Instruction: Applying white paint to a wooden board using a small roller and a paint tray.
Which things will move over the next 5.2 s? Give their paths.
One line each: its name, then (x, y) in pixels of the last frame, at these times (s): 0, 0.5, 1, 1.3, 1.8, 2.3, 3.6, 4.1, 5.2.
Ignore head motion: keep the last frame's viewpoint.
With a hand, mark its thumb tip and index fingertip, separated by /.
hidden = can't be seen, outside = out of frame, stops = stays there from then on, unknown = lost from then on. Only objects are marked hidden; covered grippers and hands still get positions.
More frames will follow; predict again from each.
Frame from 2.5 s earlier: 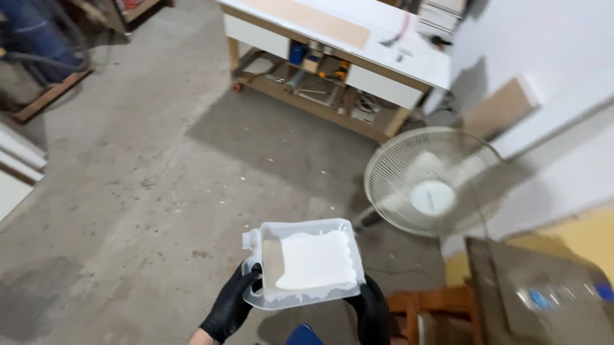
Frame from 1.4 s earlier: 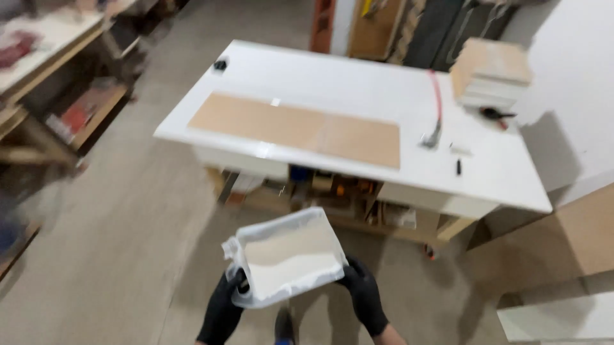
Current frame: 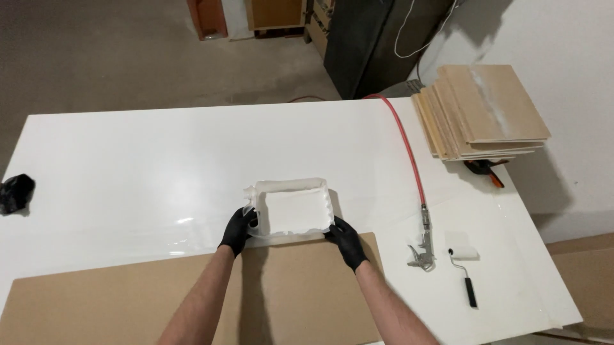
small paint roller: (464, 268) (453, 256) (443, 249) (369, 278) (285, 294) (298, 198) (294, 196) (293, 195) (293, 190)
right hand: (329, 224)/(333, 216) (437, 267)/(440, 265) (461, 267)/(446, 263) (388, 293)/(383, 302) (299, 321)/(295, 323) (301, 215)/(300, 205) (293, 214)/(295, 199) stops

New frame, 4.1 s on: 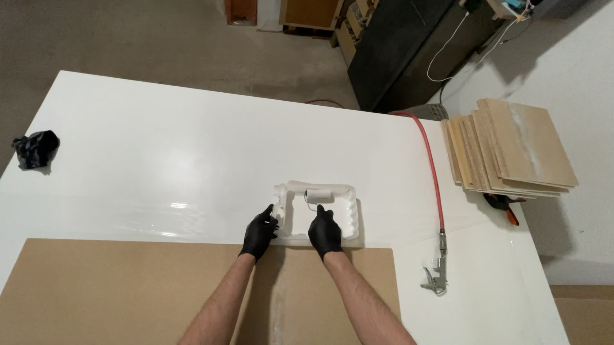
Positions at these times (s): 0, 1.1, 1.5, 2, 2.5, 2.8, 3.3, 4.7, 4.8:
left hand: (276, 221)/(271, 207) (275, 222)/(271, 206) (275, 221)/(270, 205) (278, 217)/(272, 203) (279, 202)/(279, 202) stops

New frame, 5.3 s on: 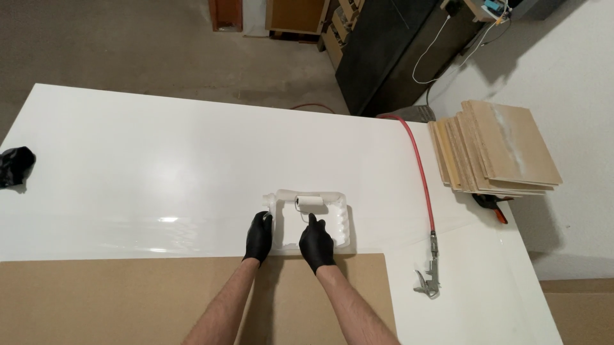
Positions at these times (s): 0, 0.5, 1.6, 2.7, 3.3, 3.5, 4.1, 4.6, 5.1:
small paint roller: (309, 207) (308, 205) (308, 204) (310, 207) (308, 208) (311, 210) (312, 237) (162, 319) (58, 300)
left hand: (270, 213)/(268, 212) (271, 212)/(270, 211) (272, 213)/(270, 211) (273, 213)/(270, 211) (272, 214)/(270, 211) (271, 213)/(268, 210) (210, 266)/(206, 253) outside outside
right hand: (308, 230)/(312, 215) (307, 227)/(311, 211) (307, 230)/(312, 212) (310, 230)/(314, 214) (308, 229)/(312, 213) (314, 234)/(315, 219) (329, 266)/(319, 250) (194, 329)/(179, 315) (85, 309)/(72, 297)

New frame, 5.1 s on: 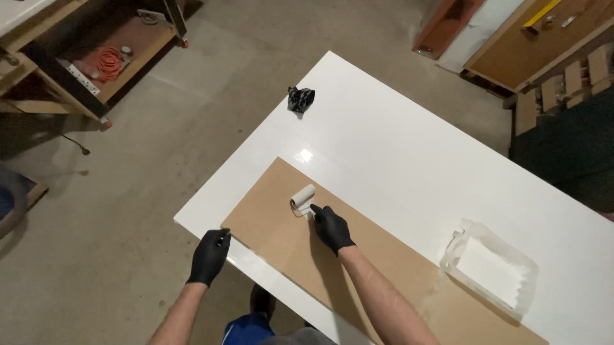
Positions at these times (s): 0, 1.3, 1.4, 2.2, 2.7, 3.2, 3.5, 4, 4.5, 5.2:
small paint roller: (305, 202) (325, 210) (339, 222) (300, 181) (289, 172) (276, 162) (291, 177) (286, 210) (255, 207) (227, 221)
left hand: (229, 237)/(228, 232) (236, 203)/(230, 207) (234, 202)/(229, 210) (234, 203)/(229, 209) (233, 202)/(228, 210) (232, 203)/(226, 212) (232, 203)/(227, 211) (230, 203)/(225, 211) (217, 198)/(222, 197) (215, 186)/(219, 188)
right hand: (317, 219)/(312, 206) (343, 225)/(335, 212) (357, 238)/(348, 224) (318, 194)/(310, 184) (309, 184)/(299, 174) (296, 176)/(286, 168) (305, 192)/(297, 181) (286, 230)/(289, 216) (243, 220)/(254, 212) (212, 231)/(229, 225)

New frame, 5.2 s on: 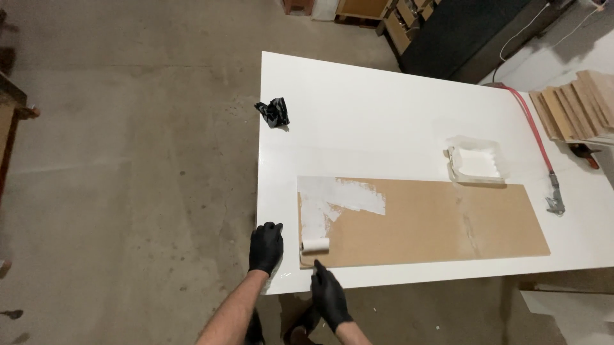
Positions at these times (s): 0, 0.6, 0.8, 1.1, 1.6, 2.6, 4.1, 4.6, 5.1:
small paint roller: (315, 252) (311, 250) (310, 211) (311, 237) (312, 259) (338, 258) (317, 255) (319, 251) (344, 239)
right hand: (313, 269)/(317, 255) (309, 266)/(311, 252) (308, 228)/(308, 216) (309, 257)/(311, 242) (311, 283)/(313, 264) (351, 283)/(346, 268) (339, 255)/(332, 254) (341, 253)/(335, 252) (363, 246)/(357, 242)

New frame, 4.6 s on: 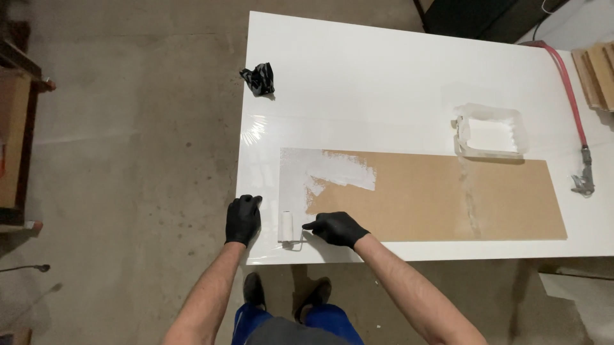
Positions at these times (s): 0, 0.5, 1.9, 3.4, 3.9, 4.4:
small paint roller: (294, 228) (322, 216) (307, 184) (383, 224) (349, 231) (341, 231)
right hand: (316, 231)/(311, 229) (342, 224)/(336, 219) (324, 190)/(321, 185) (403, 227)/(394, 224) (372, 232)/(363, 230) (366, 233)/(358, 231)

